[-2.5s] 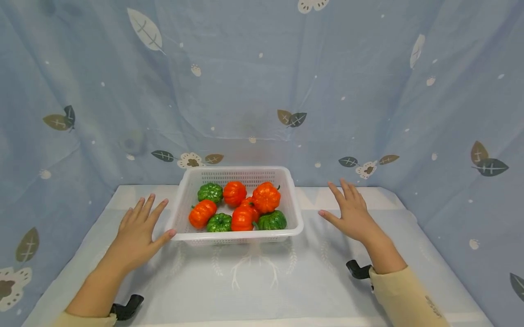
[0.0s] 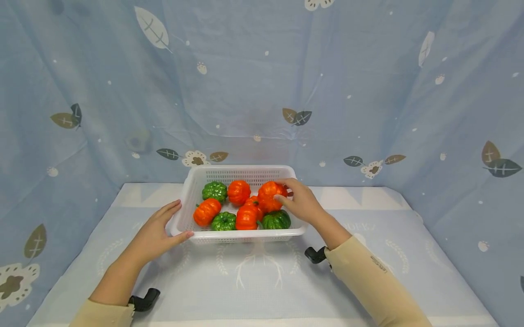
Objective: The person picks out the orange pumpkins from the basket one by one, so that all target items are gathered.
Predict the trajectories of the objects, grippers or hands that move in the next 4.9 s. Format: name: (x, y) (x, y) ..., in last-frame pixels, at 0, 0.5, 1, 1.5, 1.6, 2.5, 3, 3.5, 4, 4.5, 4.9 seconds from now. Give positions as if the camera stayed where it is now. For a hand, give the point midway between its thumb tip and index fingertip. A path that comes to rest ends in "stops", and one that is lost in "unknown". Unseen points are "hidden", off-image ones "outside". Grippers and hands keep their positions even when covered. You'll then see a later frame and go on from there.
orange pumpkin: (273, 197) (300, 191) (325, 193) (327, 191) (327, 191) (329, 203) (323, 198) stops
right hand: (272, 190) (302, 188) (327, 189) (329, 188) (328, 189) (329, 198) (325, 194) (323, 194) (325, 191) (315, 187) (284, 196)

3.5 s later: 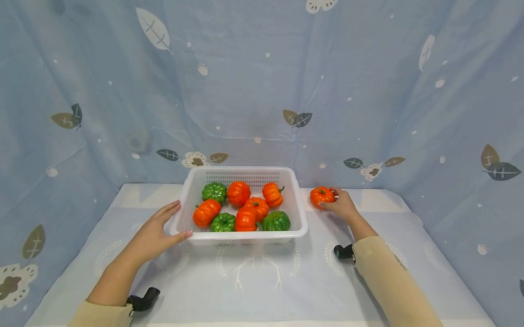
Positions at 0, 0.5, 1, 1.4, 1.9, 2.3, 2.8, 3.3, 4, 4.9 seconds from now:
orange pumpkin: (246, 220) (246, 220) (246, 220) (246, 220) (246, 220) (246, 219) (247, 218) (268, 194) (336, 192) (349, 201)
right hand: (323, 195) (325, 193) (315, 189) (284, 197) (254, 206) (244, 214) (244, 214) (265, 190) (333, 186) (346, 195)

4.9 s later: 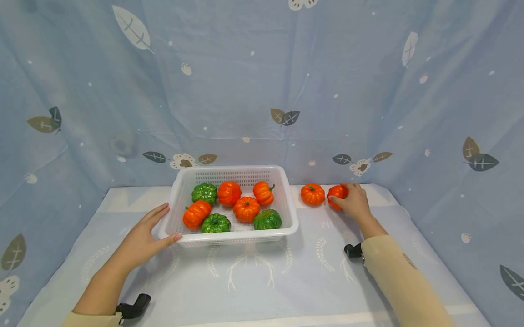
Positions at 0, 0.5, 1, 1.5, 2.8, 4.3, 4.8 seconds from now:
right hand: (335, 191) (337, 192) (337, 191) (337, 191) (285, 183) (256, 189) (257, 192)

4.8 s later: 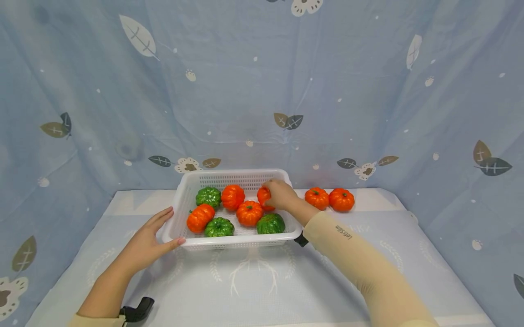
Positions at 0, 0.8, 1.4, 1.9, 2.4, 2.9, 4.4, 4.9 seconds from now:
orange pumpkin with long stem: (267, 198) (266, 197) (290, 185) (343, 184) (371, 196) (373, 203) (367, 201) (366, 201)
right hand: (261, 196) (261, 193) (288, 181) (342, 181) (369, 194) stops

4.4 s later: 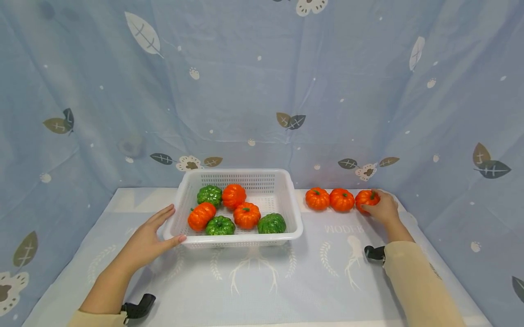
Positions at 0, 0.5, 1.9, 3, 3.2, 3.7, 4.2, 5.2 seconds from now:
right hand: (367, 198) (368, 198) (348, 186) (262, 202) (254, 208) (248, 210) (245, 214) (247, 206)

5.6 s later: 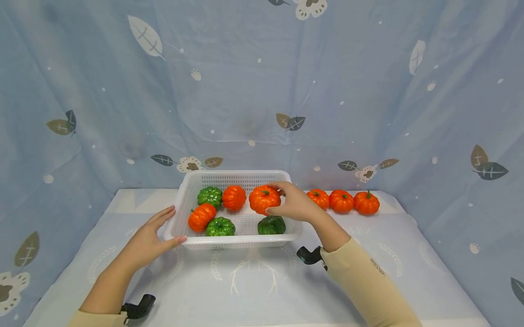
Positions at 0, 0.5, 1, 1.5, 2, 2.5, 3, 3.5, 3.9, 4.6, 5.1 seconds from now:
orange pumpkin: (264, 200) (296, 199) (317, 205) (323, 216) (326, 220) stops
right hand: (264, 199) (295, 198) (318, 205) (324, 215) (326, 219) (326, 219) (326, 218) (320, 207) (299, 194) (252, 184) (234, 183)

